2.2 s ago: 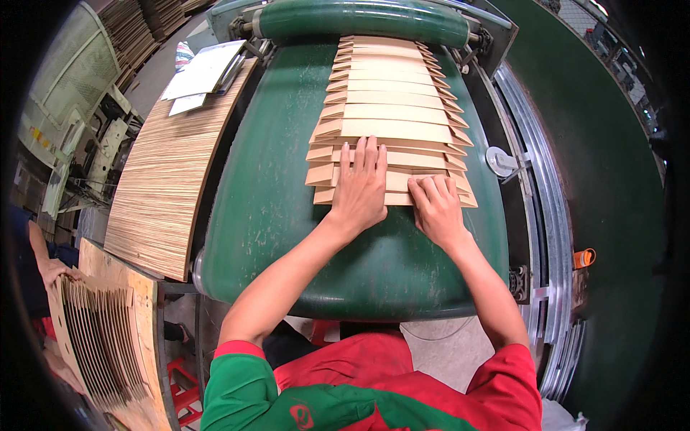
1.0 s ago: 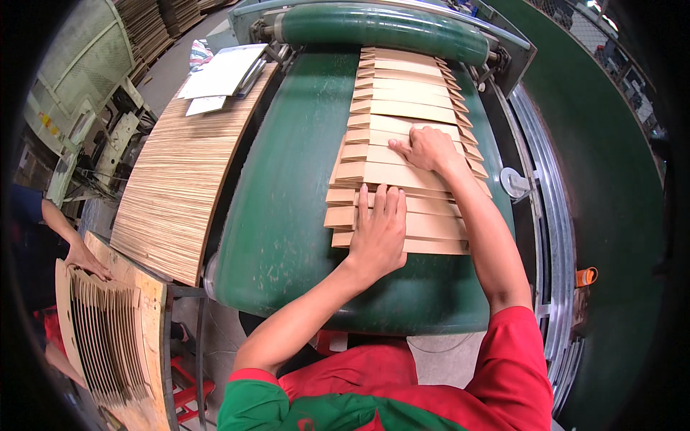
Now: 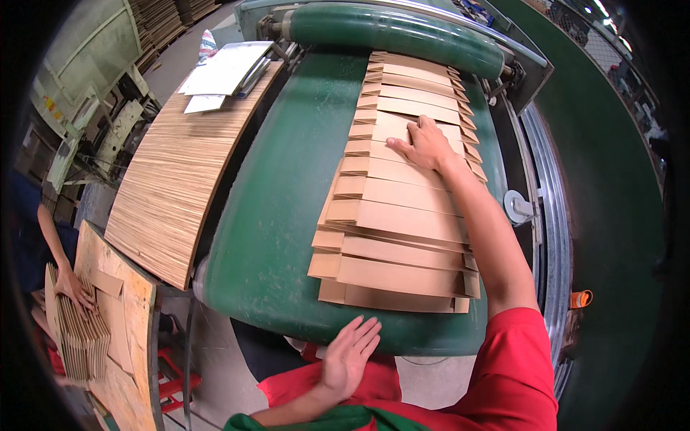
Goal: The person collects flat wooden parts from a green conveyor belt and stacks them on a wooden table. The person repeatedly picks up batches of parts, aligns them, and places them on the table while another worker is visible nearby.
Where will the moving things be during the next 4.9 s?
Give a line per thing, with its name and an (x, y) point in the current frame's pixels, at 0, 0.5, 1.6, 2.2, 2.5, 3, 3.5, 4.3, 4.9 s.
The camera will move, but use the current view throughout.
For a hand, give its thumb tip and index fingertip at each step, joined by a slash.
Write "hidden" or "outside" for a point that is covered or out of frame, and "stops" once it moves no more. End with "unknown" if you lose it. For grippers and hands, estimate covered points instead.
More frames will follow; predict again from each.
bundle of folded brown cardboard pieces: (401, 215) (400, 222) (387, 244) (372, 263) (361, 271) (350, 290) (337, 320) (77, 357) (96, 320)
left hand: (350, 329)/(362, 317) (378, 296)/(385, 270) (358, 344)/(220, 300) (336, 357)/(377, 246) (360, 341)/(366, 220) (251, 323)/(178, 169) (323, 298)/(312, 164) (120, 344)/(72, 337) (147, 370)/(104, 347)
right hand: (388, 144)/(413, 135) (385, 151)/(412, 135) (357, 158)/(352, 172) (389, 194)/(394, 169) (413, 368)/(406, 203) (416, 318)/(393, 212) (403, 317)/(381, 223) (155, 271)/(77, 257) (137, 349)/(111, 343)

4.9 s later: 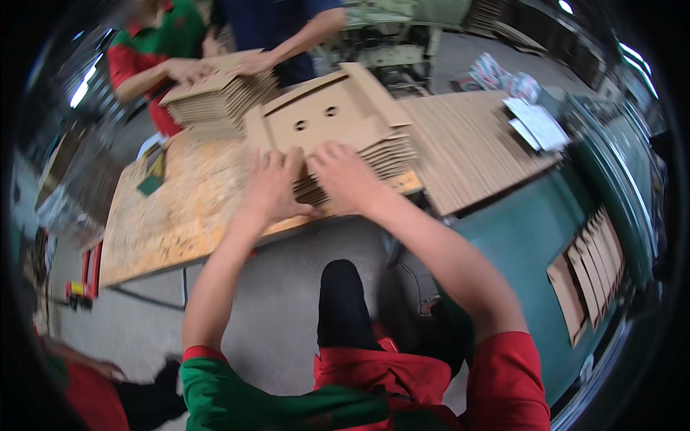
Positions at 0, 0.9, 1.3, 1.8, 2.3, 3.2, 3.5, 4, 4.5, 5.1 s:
bundle of folded brown cardboard pieces: (332, 135) (314, 149) (368, 149) stops
bundle of folded brown cardboard pieces: (584, 275) (596, 283) (601, 286) (602, 279) (600, 278) (599, 301) (596, 290) (596, 291) (601, 286) (613, 270)
left hand: (308, 214)/(292, 153) (339, 105)/(334, 92) (439, 138)/(445, 108) (503, 296)/(511, 278) (504, 296)/(509, 284) (496, 296)/(500, 279) (484, 300)/(494, 285) (472, 315)/(483, 299) (473, 319)/(483, 303) (561, 293)/(571, 284)
right hand: (332, 195)/(318, 162) (557, 327)/(575, 295) (574, 308)/(585, 296) (568, 304)/(580, 291) (573, 313)/(580, 306) (562, 294)/(567, 295) (557, 307)/(563, 303) (559, 327)/(570, 316) (570, 315)/(579, 306) (591, 297)/(618, 266)

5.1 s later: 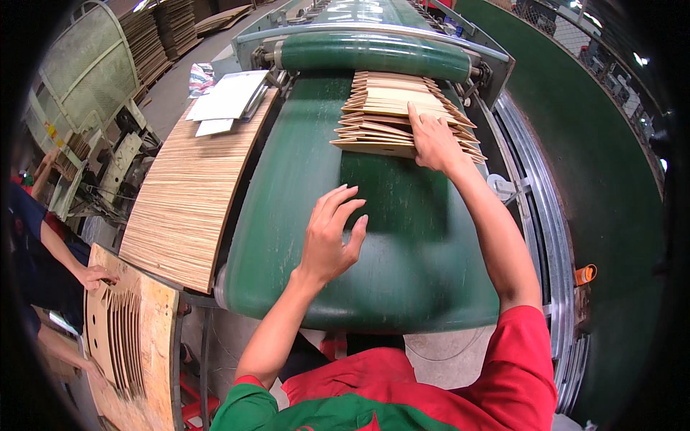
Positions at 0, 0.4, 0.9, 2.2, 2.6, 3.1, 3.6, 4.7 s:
bundle of folded brown cardboard pieces: (401, 124) (399, 116) (404, 139) (428, 154) (444, 232) (406, 169) (403, 185) (385, 206)
left hand: (361, 220)/(361, 203) (339, 215)/(340, 201) (379, 135)/(387, 121) (378, 152)/(392, 127) (352, 189)/(368, 177) (375, 148)/(380, 131) (400, 160)/(390, 153) (357, 282)/(295, 194)
right hand: (420, 155)/(414, 104) (422, 158)/(411, 125) (413, 178)/(410, 152) (407, 191)/(411, 167) (433, 280)/(433, 263) (420, 213)/(417, 184) (435, 223)/(420, 178) (414, 237)/(388, 159)

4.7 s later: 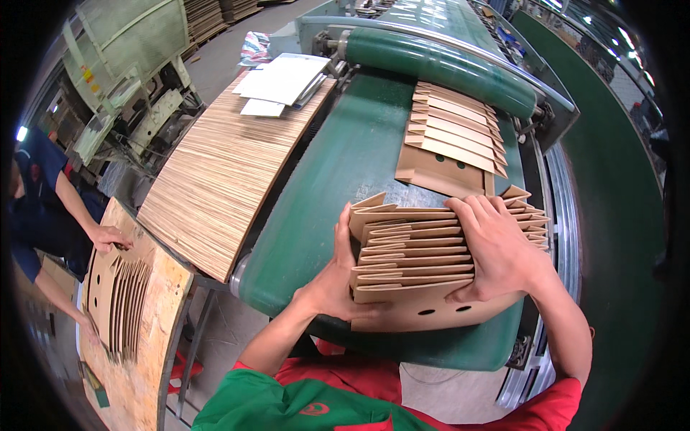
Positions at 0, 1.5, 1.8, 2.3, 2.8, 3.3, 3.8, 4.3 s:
bundle of folded brown cardboard pieces: (437, 262) (365, 296) (74, 259) (67, 286) (87, 267) (83, 284) (88, 293) (88, 293)
bundle of folded brown cardboard pieces: (453, 140) (453, 140) (453, 140) (453, 140) (453, 140) (453, 140) (448, 179) (447, 173)
left hand: (381, 314)/(341, 212) (303, 318)/(240, 234) unknown
right hand: (450, 288)/(448, 205) (387, 306)/(369, 227) (42, 178)/(56, 163) (58, 275)/(86, 268) (78, 291)/(113, 283) (407, 263)/(411, 215) (452, 231)/(452, 207) (450, 216)/(454, 201)

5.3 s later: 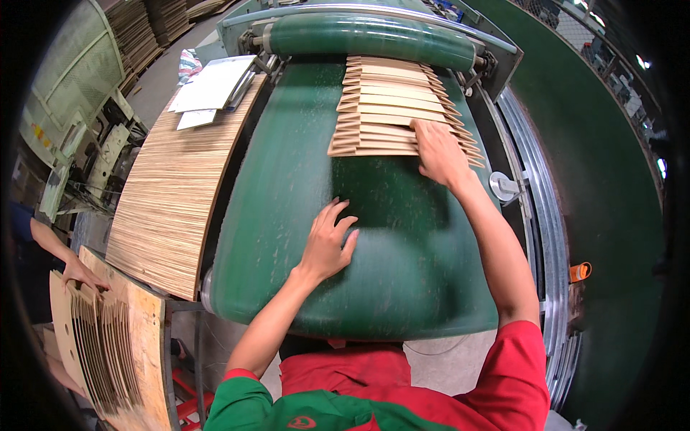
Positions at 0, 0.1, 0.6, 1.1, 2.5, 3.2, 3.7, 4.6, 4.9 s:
bundle of folded brown cardboard pieces: (399, 119) (395, 107) (385, 88) (406, 110) (431, 120) (455, 207) (421, 182) (395, 226) (408, 215)
left hand: (355, 234)/(354, 219) (351, 234)/(349, 219) (316, 243)/(316, 229) (380, 120)/(390, 99) (376, 94)/(381, 83) (371, 165)/(374, 155) (375, 137)/(370, 114) (263, 240)/(248, 124) (326, 256)/(307, 171)
right hand: (420, 160)/(417, 125) (415, 156)/(410, 109) (419, 122)/(410, 105) (410, 183)/(405, 138) (399, 181)/(401, 142) (426, 263)/(412, 212) (425, 204)/(419, 171) (418, 237)/(408, 151) (424, 235)/(416, 179)

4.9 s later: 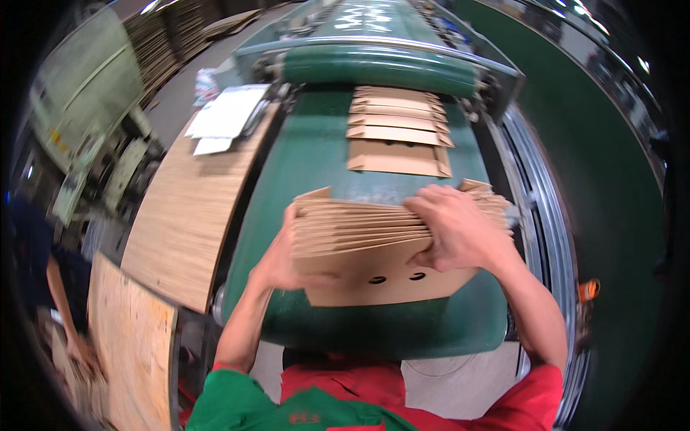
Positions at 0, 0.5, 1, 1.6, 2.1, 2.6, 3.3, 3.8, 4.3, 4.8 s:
bundle of folded brown cardboard pieces: (390, 246) (401, 242) (388, 246) (367, 271) (111, 354) (124, 355) (132, 361) stops
bundle of folded brown cardboard pieces: (399, 131) (399, 131) (399, 131) (399, 131) (399, 131) (399, 131) (397, 166) (402, 157) (396, 146) (396, 152)
left hand: (329, 278)/(313, 200) (323, 273)/(305, 207) (322, 292)/(300, 225) (304, 316)/(266, 251) (138, 397)/(105, 400) (149, 428)/(128, 403) (259, 333)/(264, 323) (305, 319)/(309, 314) (308, 327)/(313, 321) (309, 332)/(312, 327)
right hand: (418, 261)/(410, 210) (488, 272)/(508, 168) (471, 250)/(457, 211) (442, 292)/(441, 236) (146, 281)/(121, 262) (156, 304)/(124, 306) (415, 217)/(412, 177) (406, 186)/(406, 168) (417, 184)/(413, 164) (413, 181)/(413, 169)

